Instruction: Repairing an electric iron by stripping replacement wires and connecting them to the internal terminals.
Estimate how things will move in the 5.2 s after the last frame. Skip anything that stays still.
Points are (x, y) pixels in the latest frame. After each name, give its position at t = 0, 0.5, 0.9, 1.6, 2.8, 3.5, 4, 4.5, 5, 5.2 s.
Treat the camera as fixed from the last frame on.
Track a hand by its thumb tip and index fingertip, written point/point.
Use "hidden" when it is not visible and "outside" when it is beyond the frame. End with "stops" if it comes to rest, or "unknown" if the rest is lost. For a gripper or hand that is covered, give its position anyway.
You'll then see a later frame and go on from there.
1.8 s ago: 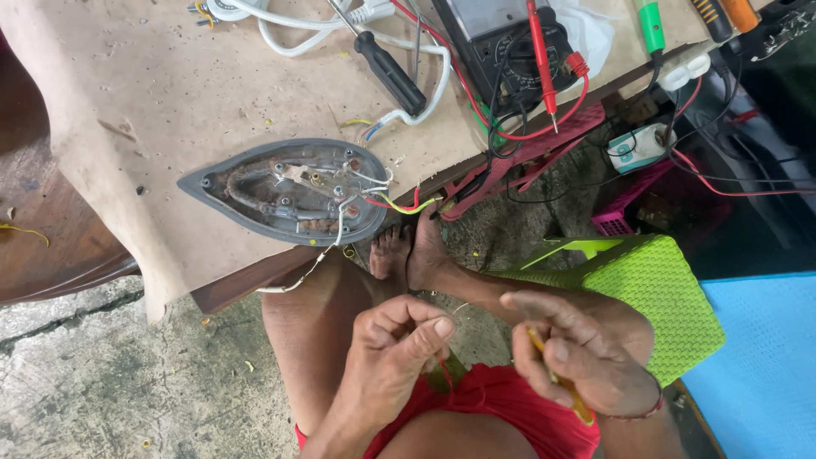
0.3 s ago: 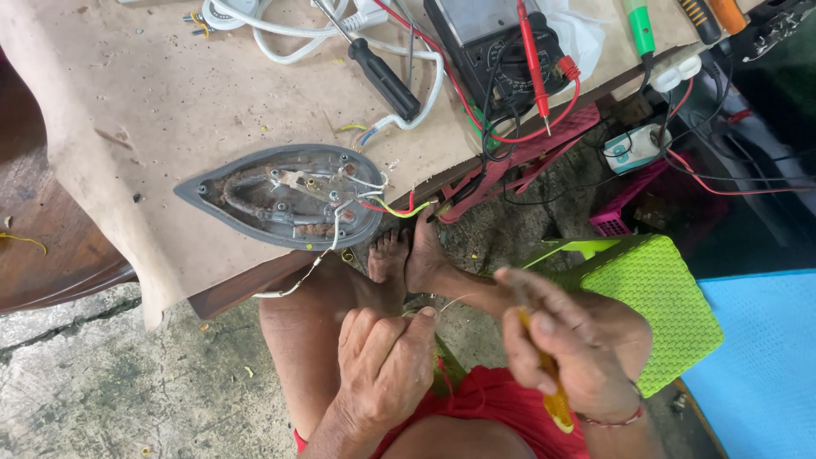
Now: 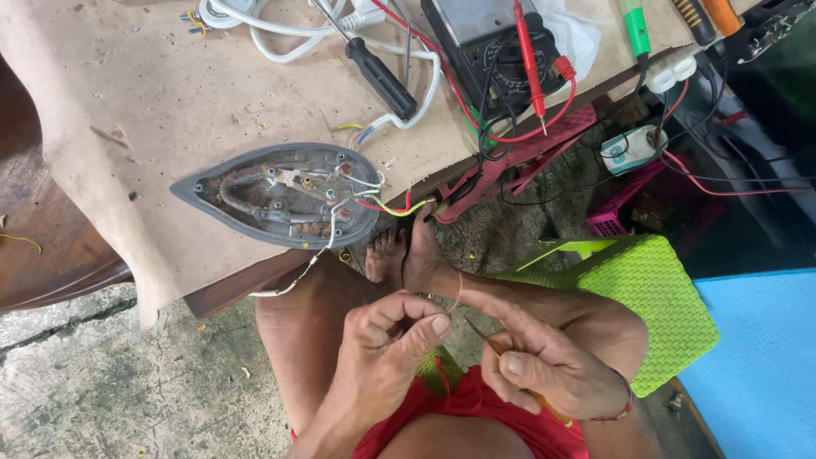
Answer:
yellow utility knife: (525, 381) (521, 375) (508, 367) (550, 348) (501, 389) (538, 392) (541, 370) (495, 373) (216, 64) (222, 78)
thin copper wire strand: (458, 293) (472, 289) (464, 280) (481, 292) hidden (462, 296) (457, 330) (405, 305) (344, 308) (314, 312)
left hand: (446, 319)/(443, 331) (427, 314)/(448, 320) (443, 306)/(442, 301) (424, 308)/(428, 315) (445, 300)/(447, 290) (452, 324)/(447, 341) (438, 352)/(439, 356) (393, 329)/(397, 329) (331, 335)/(338, 333) (302, 340)/(310, 344)
right hand: (503, 361)/(455, 292) (501, 345)/(456, 303) (493, 333)/(452, 286) (547, 316)/(512, 268) (485, 337)/(450, 286) (514, 366)/(466, 303) (523, 345)/(470, 306) (465, 345)/(414, 305) (228, 81)/(165, 42) (219, 140)/(172, 98)

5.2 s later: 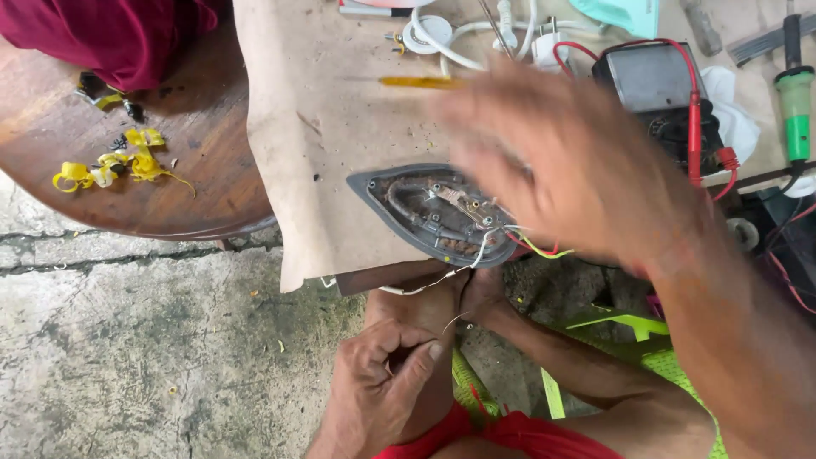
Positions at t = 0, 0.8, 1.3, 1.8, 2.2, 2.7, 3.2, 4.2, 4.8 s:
thin copper wire strand: (451, 323) (491, 323) (478, 304) (461, 308) (459, 311) (458, 309) (457, 315) (442, 271) (457, 306)
white lead with thermal fuse: (449, 275) (449, 275) (455, 279) (459, 285) (460, 286) (457, 285) (457, 285) (455, 282) (459, 288)
left hand: (439, 345)/(439, 350) (411, 319)/(415, 319) (436, 300)/(437, 298) (441, 315)/(442, 301) (443, 315)/(444, 305) (439, 311)/(440, 305) (438, 306)/(443, 310) (449, 314)/(435, 311) (435, 315)/(436, 328)
right hand: (450, 159)/(428, 117) (501, 329)/(500, 319) (493, 318)/(490, 304) (477, 317)/(475, 305) (477, 317)/(474, 307) (475, 319)/(475, 308) (508, 320)/(472, 319) (516, 229)/(477, 260) (478, 316)/(466, 309)

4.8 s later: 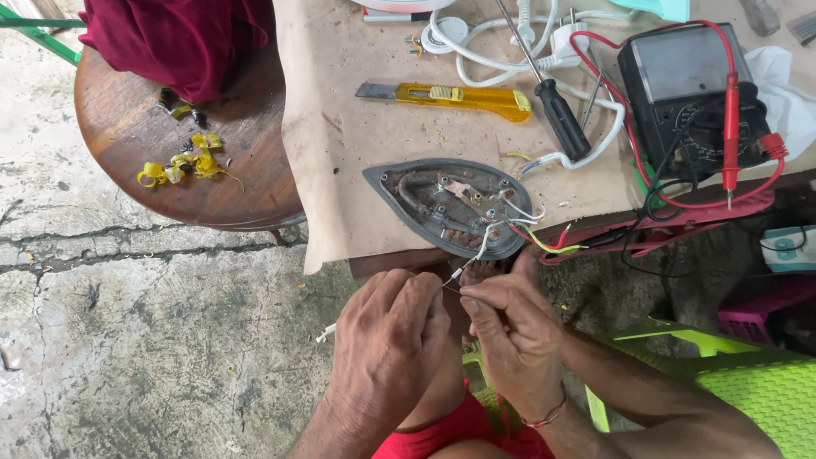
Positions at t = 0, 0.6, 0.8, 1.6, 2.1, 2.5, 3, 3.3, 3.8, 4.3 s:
thin copper wire strand: (451, 289) (447, 255) (442, 258) (440, 285) (445, 264) (439, 260) (437, 258) (430, 280) (452, 287) (435, 262)
white lead with thermal fuse: (456, 274) (450, 272) (449, 271) (449, 272) (443, 276) (441, 273) (440, 270) (435, 268) (442, 276) (435, 273)
left hand: (429, 297)/(428, 309) (435, 290)/(435, 293) (429, 297)/(427, 288) (419, 294)/(421, 291) (420, 298)/(423, 298) (413, 286)/(415, 283) (434, 282)/(415, 297) (405, 279)/(415, 277) (435, 285)/(430, 283) (414, 278)/(420, 288)
right hand: (471, 301)/(463, 294) (446, 209)/(463, 181) (498, 283)/(487, 274) (452, 289)/(443, 290) (470, 248)/(471, 267) (468, 244)/(465, 232) (454, 298)/(448, 249) (440, 291)/(437, 283) (471, 300)/(468, 288) (468, 253)/(459, 265)

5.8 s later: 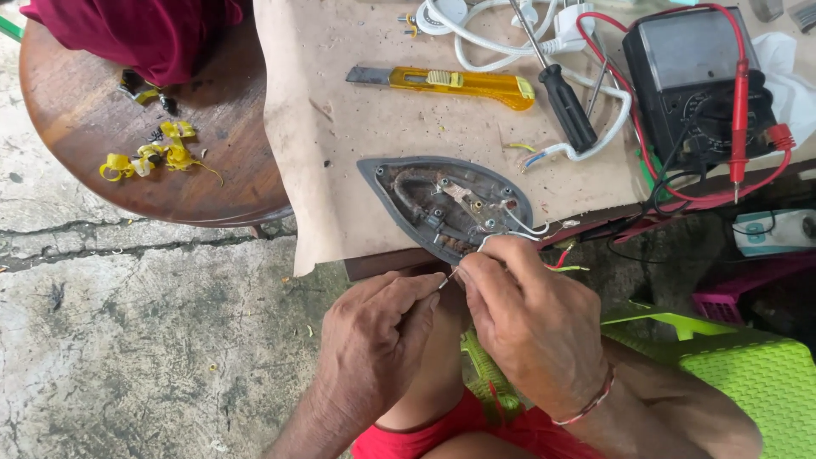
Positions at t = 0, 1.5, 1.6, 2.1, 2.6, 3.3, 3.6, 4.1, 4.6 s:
thin copper wire strand: (454, 270) (450, 278) (449, 279) (449, 280) (447, 279) (445, 279) (447, 280) (448, 285) (446, 287)
white lead with thermal fuse: (442, 284) (439, 289) (438, 290) (436, 292) (434, 292) (432, 293) (434, 297) stops
left hand: (431, 296)/(441, 281) (427, 294)/(456, 283) (425, 297)/(455, 288) (420, 312)/(443, 285) (410, 313)/(425, 296) (419, 304)/(441, 286) (424, 303)/(457, 293) (423, 308)/(441, 287) (409, 317)/(426, 300)
right hand: (470, 267)/(468, 265) (450, 280)/(457, 279) (452, 285)/(457, 283) (486, 270)/(471, 286) (445, 259)/(445, 274) (443, 307)/(450, 278) (440, 294)/(450, 284) (461, 296)/(460, 291) (446, 266)/(450, 281)

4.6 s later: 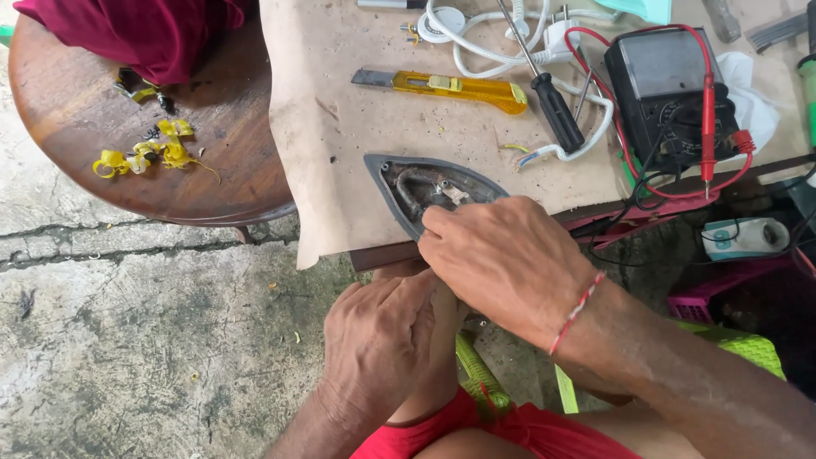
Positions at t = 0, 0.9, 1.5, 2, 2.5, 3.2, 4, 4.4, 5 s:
thin copper wire strand: (454, 274) (447, 278) (449, 282) (465, 268) (486, 250) (462, 268) (442, 284) (443, 283) (432, 272)
grey iron soleplate: (440, 200) (449, 215) stops
left hand: (418, 304)/(434, 288) (421, 294)/(452, 283) (422, 293)/(443, 281) (416, 308)/(436, 281) (411, 307)/(431, 278) (396, 305)/(413, 295) (408, 303)/(421, 320) (409, 304)/(419, 320) (412, 305)/(413, 327)
right hand: (453, 255)/(456, 270) (439, 298)/(454, 271) (454, 294)/(453, 292) (460, 274)/(453, 282) (517, 251)/(503, 246) (532, 351)/(533, 338) (443, 297)/(447, 286) (446, 295)/(453, 284) (437, 285)/(441, 276)

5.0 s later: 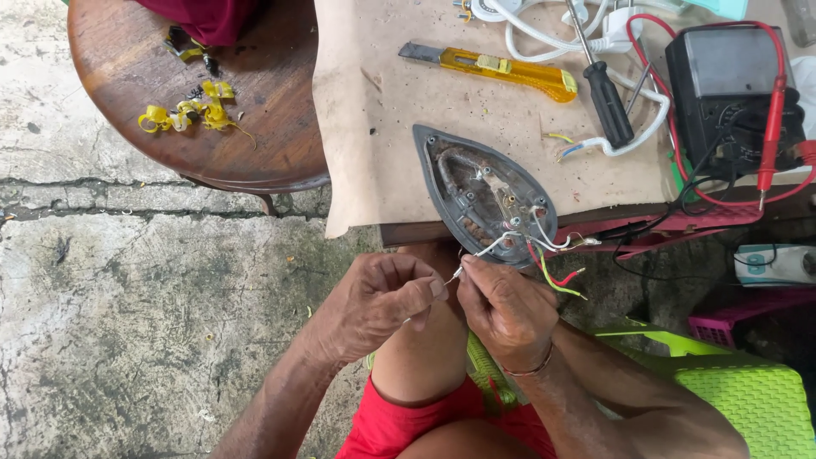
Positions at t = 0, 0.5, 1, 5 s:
thin copper wire strand: (460, 255) (472, 260) (485, 265) hidden
left hand: (439, 283)/(436, 306) (423, 276)/(423, 305) (453, 278)/(444, 260) (523, 370)/(532, 377)
right hand: (463, 269)/(469, 260) (468, 269)/(461, 252) (493, 287)/(499, 264) (522, 252)/(508, 246)

